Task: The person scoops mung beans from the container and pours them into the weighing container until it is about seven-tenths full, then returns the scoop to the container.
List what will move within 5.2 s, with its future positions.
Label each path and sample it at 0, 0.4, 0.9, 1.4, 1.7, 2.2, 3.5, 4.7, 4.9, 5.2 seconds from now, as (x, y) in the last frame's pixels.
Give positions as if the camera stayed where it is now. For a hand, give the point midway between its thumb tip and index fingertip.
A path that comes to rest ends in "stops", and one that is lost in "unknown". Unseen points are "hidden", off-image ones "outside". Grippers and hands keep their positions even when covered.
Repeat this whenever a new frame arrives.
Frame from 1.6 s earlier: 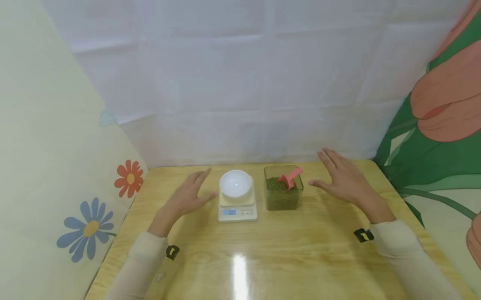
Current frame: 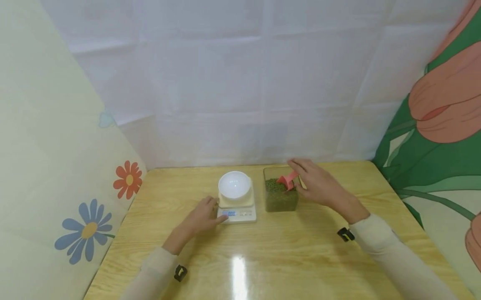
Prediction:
left hand: (224, 211) (225, 214) (227, 218) stops
right hand: (295, 173) (293, 175) (293, 178) (293, 182) (294, 184) (297, 181) (304, 176) (299, 183) stops

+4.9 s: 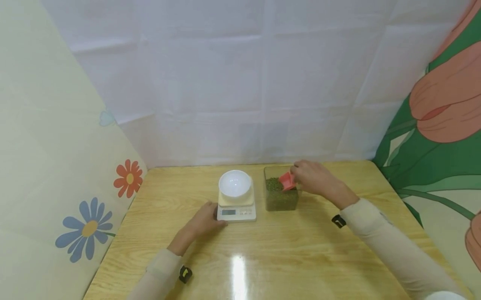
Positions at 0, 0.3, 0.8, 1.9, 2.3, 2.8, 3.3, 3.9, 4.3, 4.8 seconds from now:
right hand: (300, 182) (299, 181) (296, 180) (291, 180) (290, 180) (289, 180) (288, 180) (288, 179) stops

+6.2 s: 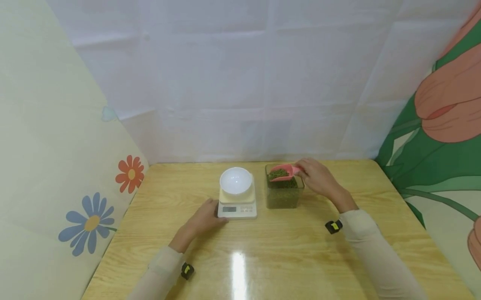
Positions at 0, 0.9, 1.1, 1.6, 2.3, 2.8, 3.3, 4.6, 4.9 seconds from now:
pink plastic scoop: (285, 172) (284, 168) (283, 167) (280, 165) (277, 163) (273, 163) (269, 164) (260, 166) (258, 167)
right hand: (298, 172) (299, 168) (298, 167) (296, 166) (291, 165) (287, 165) (283, 165) (272, 167) (270, 166)

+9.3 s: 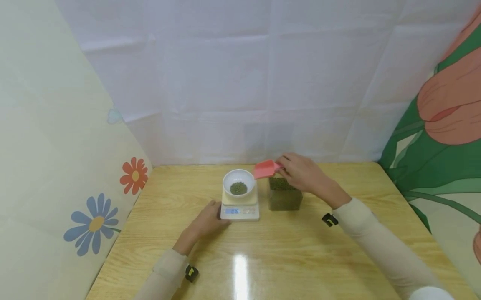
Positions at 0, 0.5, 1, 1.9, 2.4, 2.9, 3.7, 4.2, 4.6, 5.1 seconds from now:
pink plastic scoop: (267, 168) (276, 169) (285, 168) (292, 172) (294, 174) (293, 177) (290, 179) (288, 179) stops
right hand: (279, 170) (289, 170) (299, 170) (306, 174) (306, 175) (304, 177) (299, 178) (296, 179) (295, 178) (292, 179)

